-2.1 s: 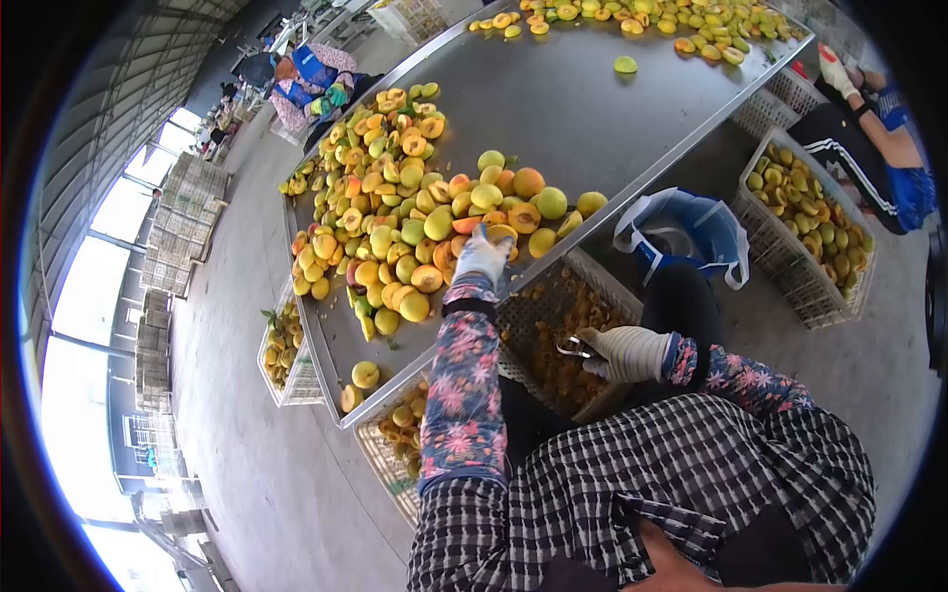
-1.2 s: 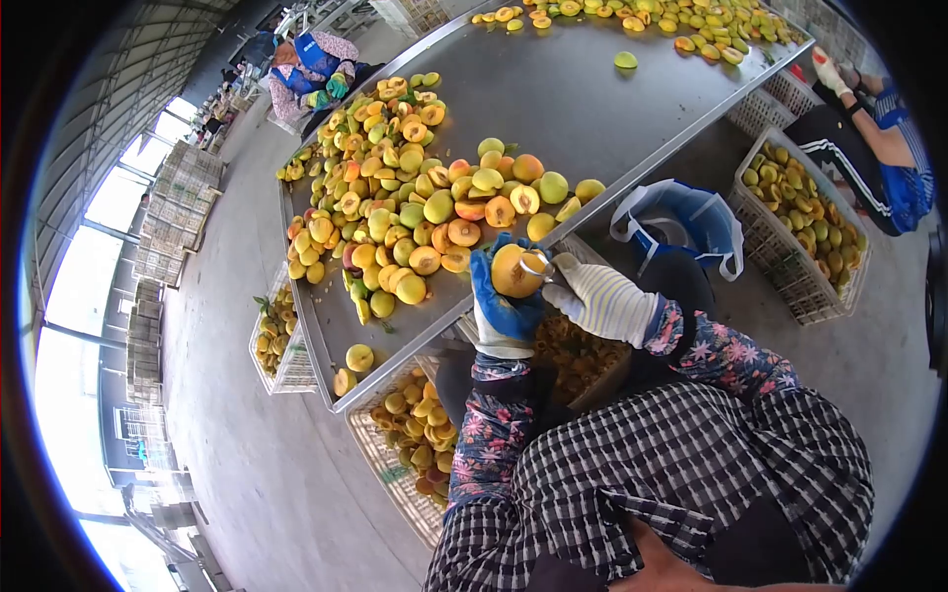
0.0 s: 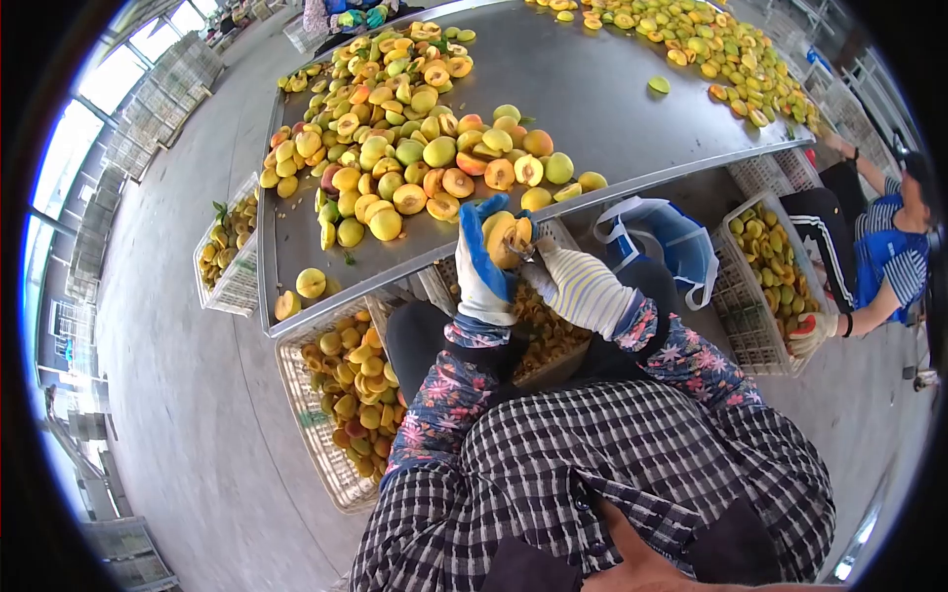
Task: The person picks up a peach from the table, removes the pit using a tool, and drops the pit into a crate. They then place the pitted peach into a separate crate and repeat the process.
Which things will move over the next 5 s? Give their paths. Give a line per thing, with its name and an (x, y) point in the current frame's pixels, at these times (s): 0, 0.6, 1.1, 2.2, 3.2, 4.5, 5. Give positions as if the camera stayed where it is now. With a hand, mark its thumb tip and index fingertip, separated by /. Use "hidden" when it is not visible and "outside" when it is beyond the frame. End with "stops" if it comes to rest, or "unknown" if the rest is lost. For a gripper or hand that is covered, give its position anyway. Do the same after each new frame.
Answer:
metal pitting tool: (526, 252) (525, 272) (552, 314) (533, 251) (524, 266) (545, 296) (541, 321)
peach half: (507, 240) (521, 259) hidden hidden hidden hidden hidden
peach half: (443, 206) (443, 206) (443, 206) (474, 231) (515, 257) (491, 264) hidden
left hand: (485, 217)/(493, 203) (504, 219)/(529, 229) (394, 288)/(394, 285) (441, 209)/(462, 194) (471, 220)/(506, 230) (469, 220)/(493, 238) (397, 242)/(386, 235)
right hand: (531, 270)/(537, 252) (530, 279)/(526, 312) (564, 331)/(562, 319) (541, 280)/(545, 263) (539, 295)/(547, 274) (555, 315)/(554, 331) (566, 343)/(559, 319)

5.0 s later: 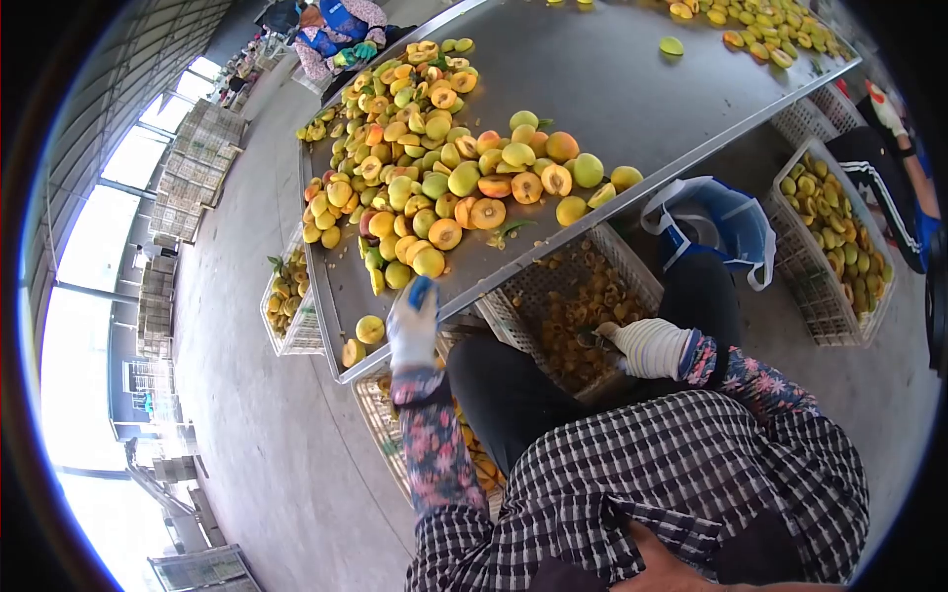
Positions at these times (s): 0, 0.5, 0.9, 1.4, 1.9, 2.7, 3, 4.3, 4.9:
metal pitting tool: (591, 340) (604, 333) (582, 297) (547, 279) (561, 292) (559, 299) (554, 300) (563, 314) (589, 329)
peach half: (487, 213) (496, 214) (478, 251) (532, 278) (543, 285) (548, 292) (545, 288) hidden hidden
left hand: (433, 289)/(423, 282) (511, 223)/(484, 207) (457, 235)/(466, 219) (501, 266)/(532, 248) (499, 257)/(547, 258) (506, 253)/(544, 263) (506, 257)/(538, 255) (534, 253)/(550, 267) (411, 359)/(403, 350)
right hand: (618, 360)/(610, 334) (619, 350)/(622, 330) (594, 323)/(596, 299) (562, 309)/(570, 283) (568, 314)/(572, 297) (563, 318)/(561, 304) (555, 313)/(558, 323) (574, 319)/(578, 350) (603, 343)/(596, 314)

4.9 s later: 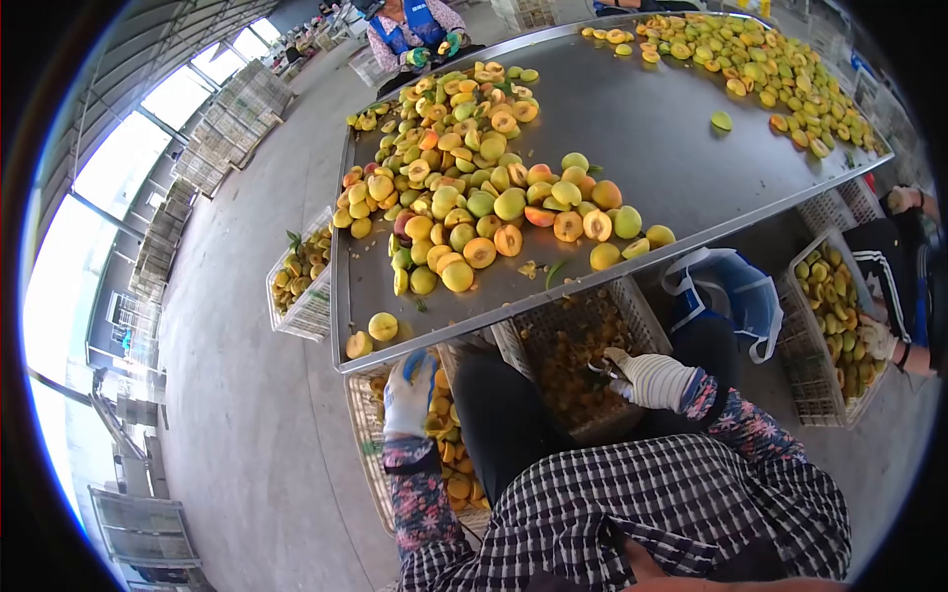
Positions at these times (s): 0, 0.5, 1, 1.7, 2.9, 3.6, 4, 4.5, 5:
metal pitting tool: (604, 369) (609, 368) (617, 365) (577, 325) (578, 341) (581, 343) (587, 336) (587, 340) (599, 345)
peach half: (508, 240) (512, 234) (515, 249) (563, 315) (564, 326) (572, 330) (577, 325) (581, 326) (591, 332)
left hand: (428, 363)/(420, 353) (513, 237)/(497, 221) (504, 232)/(510, 226) (533, 294)/(563, 286) (537, 287)/(569, 296) (554, 287)/(579, 302) (558, 284)/(580, 298) (564, 286)/(583, 300) (583, 288)/(600, 307)
right hand: (615, 384)/(613, 356) (619, 390)/(623, 365) (618, 380)/(620, 364) (591, 353)/(597, 330) (580, 363)/(577, 351) (589, 370)/(581, 364) (590, 352)/(587, 368) (589, 362)/(587, 373) (607, 352)/(601, 378)

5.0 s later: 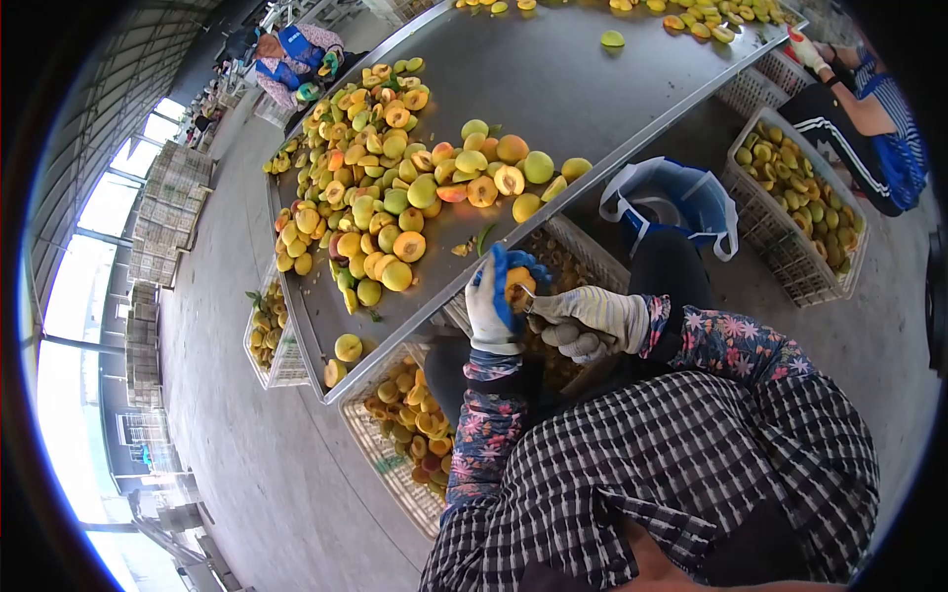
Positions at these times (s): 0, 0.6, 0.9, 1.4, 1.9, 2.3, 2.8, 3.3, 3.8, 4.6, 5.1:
metal pitting tool: (527, 297) (575, 316) (592, 133) (596, 98) (587, 100) (586, 102) (583, 101) (584, 101) (551, 152) (483, 280) (500, 299)
peach half: hidden hidden hidden hidden hidden hidden hidden hidden (456, 215) (467, 281) (477, 293)
yellow peach half: (576, 170) (576, 170) (576, 170) (579, 161) (503, 198) stops
left hand: (492, 247)/(518, 259) (390, 361)/(392, 360) (413, 303)/(400, 291) (578, 157)/(568, 146) (470, 196)/(456, 202) (516, 108)/(488, 103) (477, 194)/(471, 174) (541, 166)/(546, 145) (441, 216)/(449, 191) (417, 278)/(448, 256) (430, 274)/(472, 265)
right hand: (538, 302)/(542, 329) (600, 329)/(585, 311) (586, 161)/(588, 159) (585, 116)/(590, 111) (581, 119)/(585, 112) (583, 120)/(589, 110) (577, 115)/(587, 105) (580, 119)/(588, 111) (555, 168)/(549, 162) (503, 304)/(507, 289) (509, 319)/(504, 312)

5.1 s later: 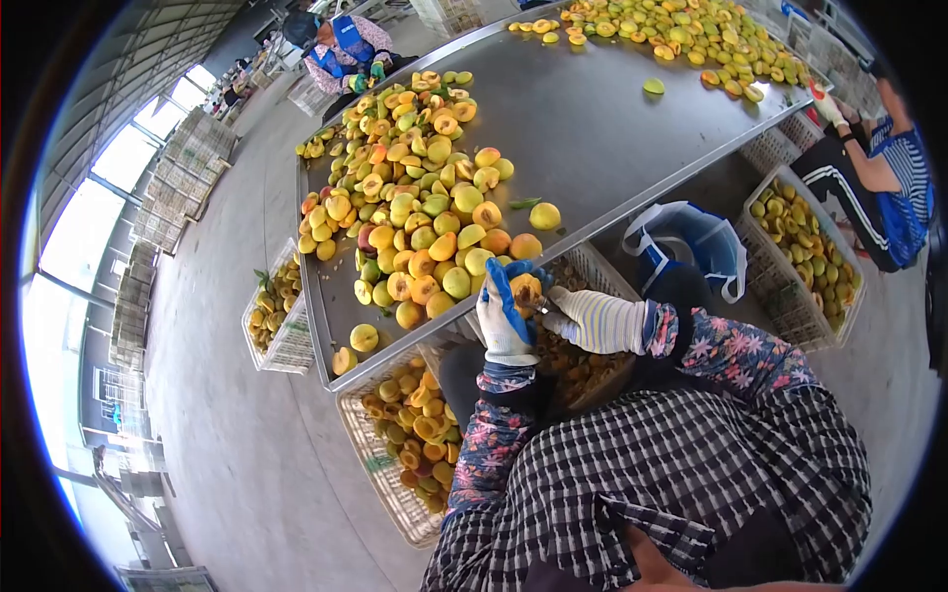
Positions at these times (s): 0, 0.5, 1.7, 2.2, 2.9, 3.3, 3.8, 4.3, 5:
metal pitting tool: (539, 303) (535, 305) (600, 340) (577, 335) (523, 285) (537, 290) (543, 301) (544, 303) (538, 309)
peach half: (456, 281) (456, 281) (456, 281) (452, 274) (509, 281) (523, 290) stops
left hand: (485, 268)/(522, 267) (497, 265)/(535, 269) (414, 344)/(399, 344) (472, 276)/(449, 266) (467, 263)/(505, 249) (495, 267)/(520, 260) (482, 275)/(527, 273) (488, 259)/(536, 265) (481, 273)/(521, 271)
right hand: (546, 323)/(540, 317) (545, 319)/(542, 322) (614, 355)/(600, 331) (603, 349)/(580, 319) (544, 309)/(545, 285) (565, 308)/(563, 288) (553, 314)/(556, 312) (561, 302)/(553, 292) (541, 326)/(543, 325)

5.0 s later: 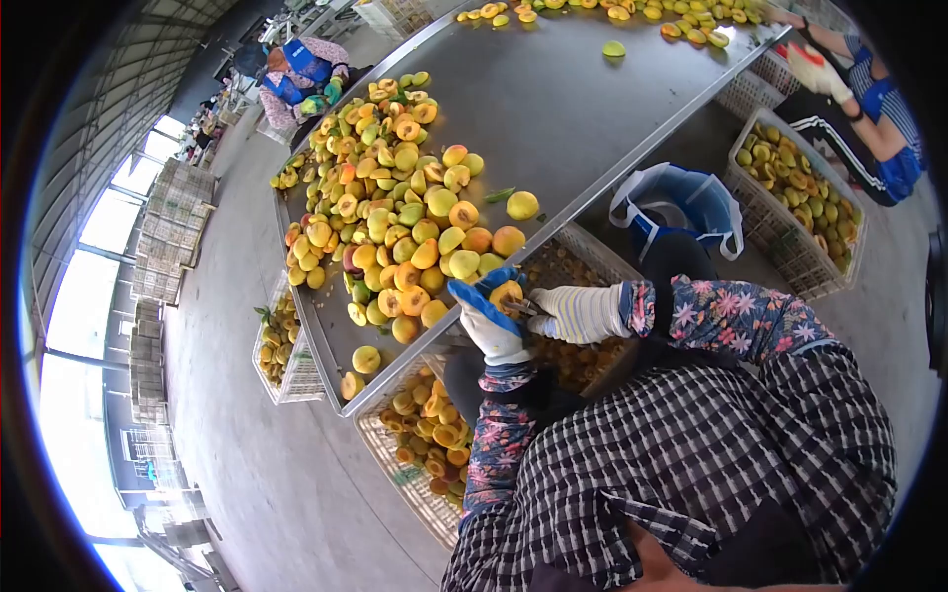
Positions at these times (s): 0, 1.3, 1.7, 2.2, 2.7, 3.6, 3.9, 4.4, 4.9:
metal pitting tool: (523, 308) (533, 311) (542, 304) (554, 308) (572, 295) (564, 307) (513, 288) stops
peach half: (507, 297) (522, 301) (526, 291) (544, 297) (469, 338) hidden hidden hidden hidden
peach half: (434, 314) (434, 314) (434, 314) (434, 314) (434, 314) (419, 292) (481, 296) (505, 296) (502, 297)
left hand: (456, 283)/(499, 272) (470, 270)/(522, 276) (474, 266)/(517, 263) (494, 265)/(544, 267) (418, 326)/(450, 312) (406, 295)/(402, 278) (426, 289)/(464, 268) (453, 288)/(491, 272) (452, 291)/(488, 273)
right hand: (527, 326)/(531, 322) (532, 329)/(534, 339) (547, 327)/(544, 325) (564, 319)/(566, 336) (587, 310)/(581, 305) (583, 324)/(576, 306) (530, 311)/(531, 291) (544, 310)/(545, 292) (542, 309)/(542, 289)

